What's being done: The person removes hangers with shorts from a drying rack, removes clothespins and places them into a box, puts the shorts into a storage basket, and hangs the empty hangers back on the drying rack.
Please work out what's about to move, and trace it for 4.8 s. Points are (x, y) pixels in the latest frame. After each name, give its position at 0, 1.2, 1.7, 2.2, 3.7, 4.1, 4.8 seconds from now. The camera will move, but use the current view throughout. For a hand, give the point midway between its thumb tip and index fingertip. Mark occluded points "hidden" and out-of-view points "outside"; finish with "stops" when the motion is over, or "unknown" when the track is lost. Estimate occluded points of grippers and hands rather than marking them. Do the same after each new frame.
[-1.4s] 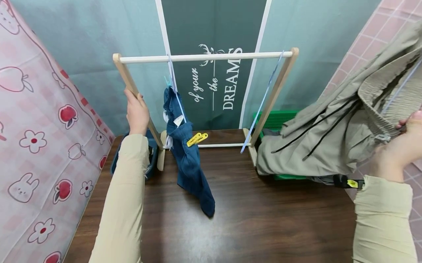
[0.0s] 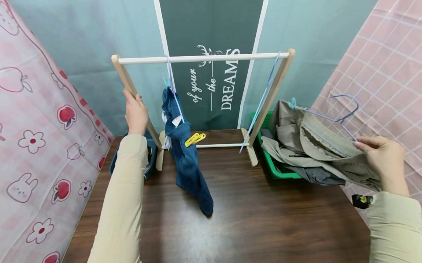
khaki shorts: (320, 146) (314, 148) (314, 147) (318, 148) (313, 149) (310, 148) (308, 148)
light blue wire hanger: (335, 126) (325, 133) (330, 131) (335, 135) (324, 141) (319, 144) (314, 145)
teal clothespin: (292, 104) (281, 118) (287, 115) (288, 119) (272, 140) (266, 146) (264, 151)
left hand: (133, 87) (134, 89) (133, 89) (128, 76) (276, 145) (271, 148) (268, 149)
right hand: (364, 140) (357, 143) (362, 141) (370, 137) (350, 140) (341, 141) (338, 142)

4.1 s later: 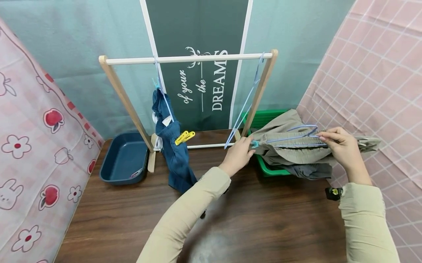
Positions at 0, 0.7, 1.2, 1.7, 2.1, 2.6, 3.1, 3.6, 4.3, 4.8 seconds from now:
light blue wire hanger: (305, 140) (300, 141) (301, 141) (303, 142) (301, 143) (297, 143) stops
teal clothespin: (255, 144) (253, 148) (252, 148) (253, 146) (249, 141) (242, 137) (230, 124) (224, 105) (208, 70) (127, 64)
left hand: (260, 145) (257, 146) (253, 145) (253, 143) (249, 141) (241, 137) (228, 124) (224, 105) (204, 74) (125, 71)
right hand: (325, 136) (322, 137) (322, 138) (323, 137) (322, 139) (319, 139) stops

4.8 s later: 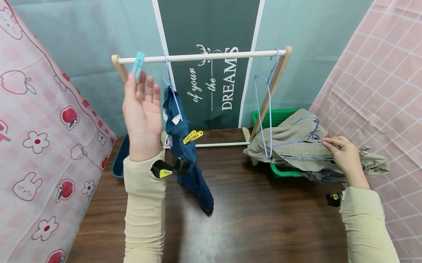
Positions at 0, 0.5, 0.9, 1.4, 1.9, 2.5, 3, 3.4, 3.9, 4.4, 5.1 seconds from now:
teal clothespin: (138, 64) (115, 104) (124, 136) (140, 157) (143, 164) (148, 165) stops
left hand: (137, 71) (113, 108) (123, 138) (137, 159) (143, 165) (146, 167) (134, 153) (123, 131) (135, 105) (192, 115) (245, 156)

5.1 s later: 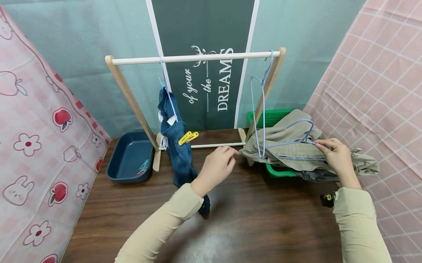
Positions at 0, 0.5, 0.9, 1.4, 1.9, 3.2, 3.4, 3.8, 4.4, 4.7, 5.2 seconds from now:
khaki shorts: (297, 148) (297, 148) (297, 148) (298, 146) (300, 146) (307, 148) (305, 147) (301, 147) (299, 142) (298, 139) (296, 138)
light blue wire hanger: (302, 146) (302, 146) (303, 148) (304, 147) (304, 146) (331, 130) (319, 131) (306, 129) (287, 134) (282, 135) (280, 135)
white clothespin: (356, 150) (356, 150) (356, 150) (353, 147) (350, 145) (371, 160) (356, 153) (336, 143) (311, 149) (305, 153) (302, 161)
left hand: (241, 156) (252, 154) (256, 152) (257, 155) (257, 155) (251, 154) (254, 154) (269, 159) (294, 157) (302, 157) (304, 157)
right hand: (324, 142) (324, 143) (324, 145) (334, 140) (368, 145) (375, 161) (365, 159) (347, 151) (328, 156) (318, 159) (314, 168)

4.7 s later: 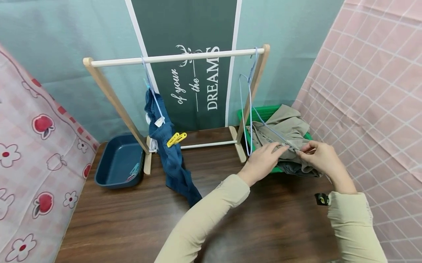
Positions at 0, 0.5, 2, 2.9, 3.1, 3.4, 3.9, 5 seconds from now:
white clothespin: (293, 148) (291, 156) (287, 160) (289, 251) (289, 251) (289, 251) (289, 251) (287, 246)
left hand: (290, 152) (292, 153) (288, 154) (268, 154) (272, 162) (281, 181) (298, 238) (296, 245)
right hand: (306, 154) (302, 162) (297, 165) stops

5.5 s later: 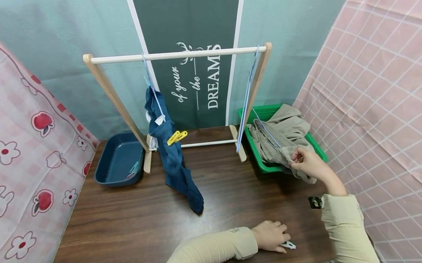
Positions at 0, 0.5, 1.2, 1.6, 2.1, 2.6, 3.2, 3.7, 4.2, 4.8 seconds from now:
light blue wire hanger: (269, 134) (269, 135) (268, 134) (268, 134) (268, 133) (268, 133) (268, 133) (268, 133) (271, 131) (292, 120)
white clothespin: (289, 245) (285, 229) (278, 173) (253, 148) (121, 116) (119, 149) (130, 166) (131, 168) hidden hidden
left hand: (294, 250) (288, 231) (281, 176) (253, 150) (126, 119) (120, 150) (128, 171) (129, 173) (126, 167) (121, 137)
right hand: (298, 163) (298, 161) (296, 151) (292, 151) (292, 152) (293, 152) (292, 152) (290, 152) (293, 152) (319, 144)

